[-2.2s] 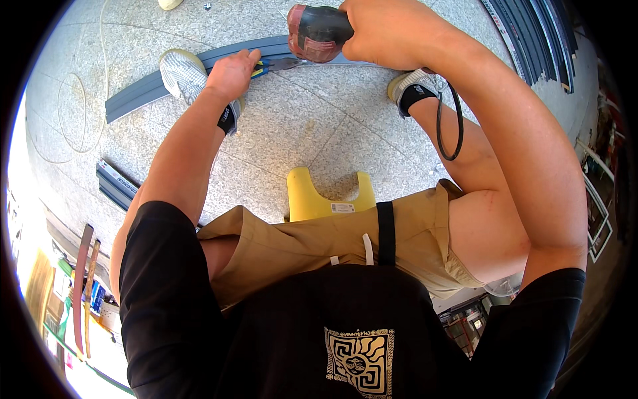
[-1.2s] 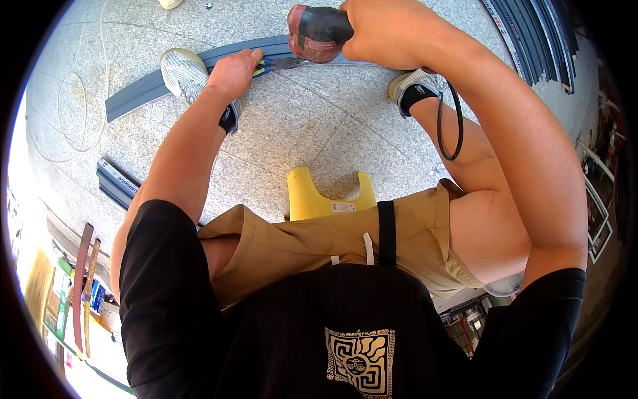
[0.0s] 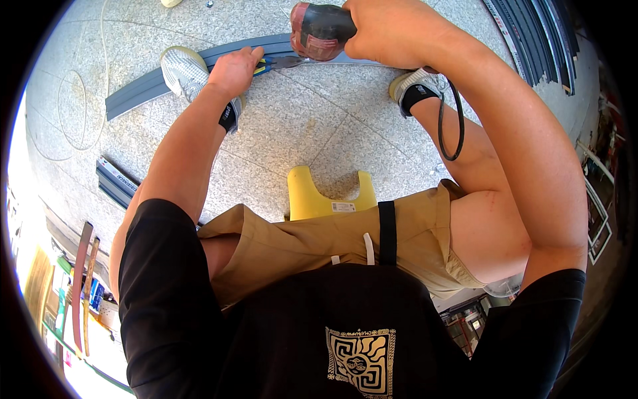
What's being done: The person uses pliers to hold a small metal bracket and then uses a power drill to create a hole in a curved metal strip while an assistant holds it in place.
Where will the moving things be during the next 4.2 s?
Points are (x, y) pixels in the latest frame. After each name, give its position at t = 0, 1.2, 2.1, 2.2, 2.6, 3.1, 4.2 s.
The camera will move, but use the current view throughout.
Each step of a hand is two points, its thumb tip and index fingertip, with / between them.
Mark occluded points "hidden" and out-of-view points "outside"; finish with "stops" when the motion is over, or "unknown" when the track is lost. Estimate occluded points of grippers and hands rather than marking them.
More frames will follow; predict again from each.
right hand: (360, 46)/(373, 37) (365, 42)/(370, 38) (370, 44)/(375, 41) stops

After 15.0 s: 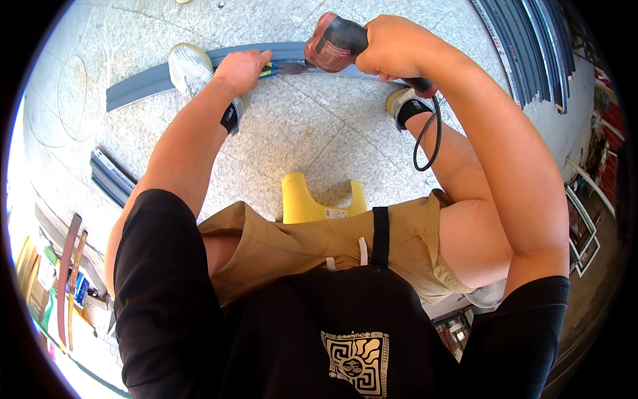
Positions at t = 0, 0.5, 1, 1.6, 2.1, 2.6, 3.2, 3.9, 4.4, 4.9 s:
red and black power drill: (336, 44) (468, 51) (450, 148) (411, 206) (410, 204) (410, 200) (415, 205) (417, 211) (415, 211) (418, 204)
blue and yellow pliers: (279, 68) (278, 72) (275, 72) (273, 71) (273, 71) (269, 73) (268, 73) (260, 94) (279, 105) (288, 105)
left hand: (254, 69)/(261, 59) (255, 70)/(261, 63) (251, 72)/(257, 64) (250, 72)/(256, 64) (250, 73)/(258, 63) (250, 71)/(258, 62) (250, 68)/(263, 53) (247, 106)/(244, 99) (277, 116)/(270, 111) (293, 111)/(291, 111)
right hand: (371, 62)/(381, 67) (510, 107)/(510, 84) (493, 187)/(492, 128) (454, 216)/(442, 186) (455, 213)/(443, 182) (458, 216)/(441, 179) (460, 217)/(448, 189) (455, 207)/(451, 197) (453, 210)/(449, 201) (452, 207)/(454, 200)

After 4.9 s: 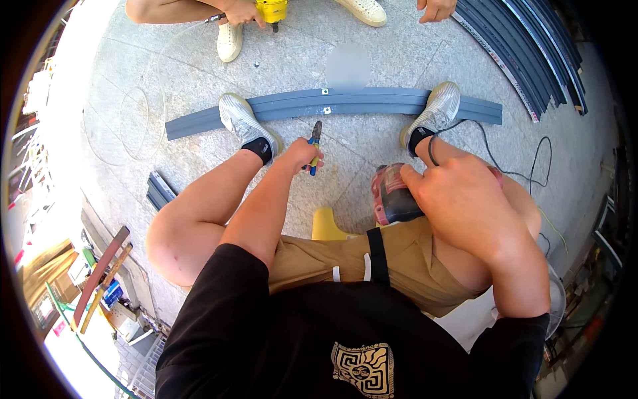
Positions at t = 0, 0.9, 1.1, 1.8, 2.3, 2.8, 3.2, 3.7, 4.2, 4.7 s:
red and black power drill: (396, 194) (383, 187) (384, 186) (386, 186) (387, 188) (390, 189) (390, 189) (389, 189) (393, 192) (396, 191)
blue and yellow pliers: (315, 146) (321, 140) (320, 138) (309, 128) (310, 126) (314, 120) (315, 117) (320, 114) (317, 122) (311, 124)
left hand: (319, 150)/(318, 151) (327, 141)/(327, 140) (324, 138)/(325, 139) (315, 125)/(311, 132) (308, 133)/(305, 119) (300, 124)/(302, 114) (299, 121)/(302, 114) (304, 119)/(304, 116) (308, 136)/(305, 120) (301, 138)/(299, 118)
right hand: (431, 194)/(431, 186) (425, 183)/(419, 174) (425, 183)/(421, 173) (423, 183)/(424, 176) (422, 184)/(423, 177) (425, 184)/(428, 179) (424, 185)/(426, 179) (425, 185)/(427, 177) (434, 191)/(427, 183) (428, 186)/(427, 182)

